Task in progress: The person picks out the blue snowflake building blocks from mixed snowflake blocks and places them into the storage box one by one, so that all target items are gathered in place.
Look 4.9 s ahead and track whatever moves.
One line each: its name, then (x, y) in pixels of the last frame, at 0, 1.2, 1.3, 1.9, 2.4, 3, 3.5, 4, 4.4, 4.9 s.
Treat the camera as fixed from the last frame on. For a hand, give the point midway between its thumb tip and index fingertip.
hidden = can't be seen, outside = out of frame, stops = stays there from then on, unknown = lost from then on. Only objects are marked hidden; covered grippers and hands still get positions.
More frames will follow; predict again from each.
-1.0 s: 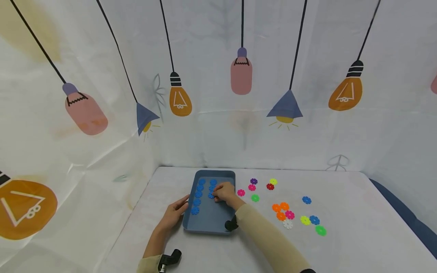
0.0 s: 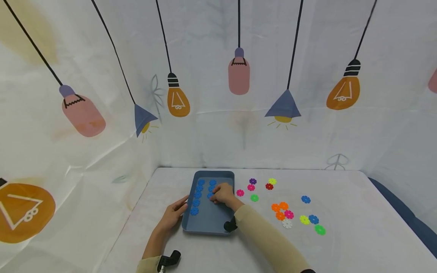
right hand: (212, 199) (212, 193) (213, 193) (234, 194) (253, 191) (281, 193) (299, 193) (312, 198) (314, 203) (309, 203)

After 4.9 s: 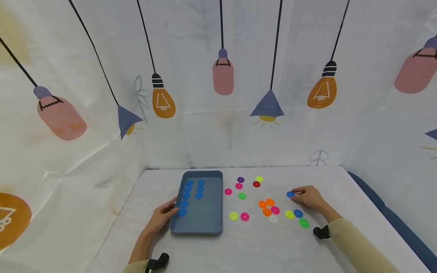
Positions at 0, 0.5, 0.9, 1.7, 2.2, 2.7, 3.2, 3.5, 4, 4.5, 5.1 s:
blue snowflake block: (291, 194) (291, 195) (284, 194) (261, 203) (242, 208) (225, 212) (215, 211) (209, 210) (204, 207) (199, 204) (195, 201)
right hand: (295, 198) (295, 198) (288, 195) (264, 202) (243, 208) (227, 212) (216, 210) (210, 210) (204, 207) (199, 203) (195, 199)

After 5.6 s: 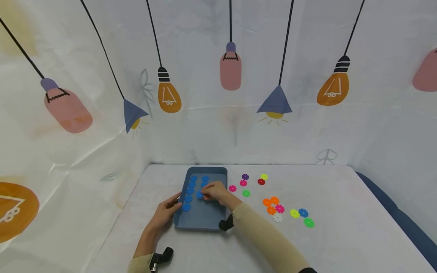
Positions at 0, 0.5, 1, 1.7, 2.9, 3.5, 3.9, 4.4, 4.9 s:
right hand: (201, 193) (201, 194) (202, 197) (202, 199) (203, 200) (203, 199) (202, 198) (202, 201) (221, 208)

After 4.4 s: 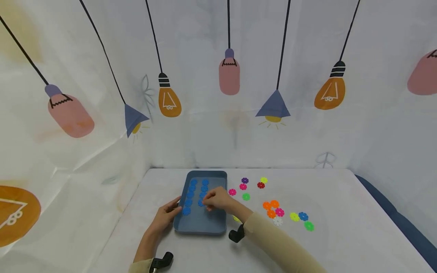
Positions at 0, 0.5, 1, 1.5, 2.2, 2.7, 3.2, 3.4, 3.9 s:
right hand: (202, 205) (220, 211) (248, 207) (279, 203) (308, 203) (314, 212) (311, 219) (311, 220) (308, 221)

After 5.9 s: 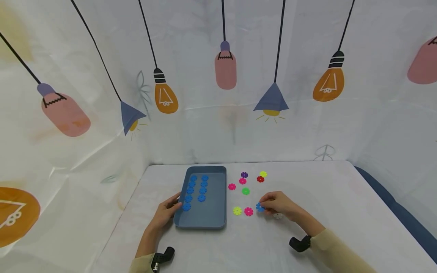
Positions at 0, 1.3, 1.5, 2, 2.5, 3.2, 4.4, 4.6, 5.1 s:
blue snowflake block: (260, 207) (225, 205) (221, 203) (209, 200) (200, 199) (200, 202) (201, 207) stops
right hand: (261, 206) (224, 204) (220, 201) (208, 198) (199, 198) (200, 200) (202, 206) stops

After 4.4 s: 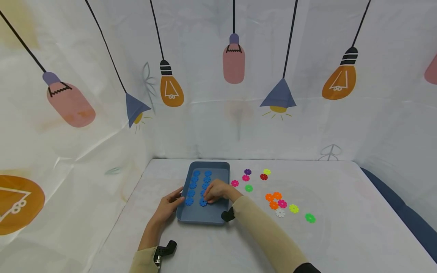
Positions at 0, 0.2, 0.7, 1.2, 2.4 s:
right hand: (204, 202) (204, 202) (204, 202) (204, 202) (213, 185)

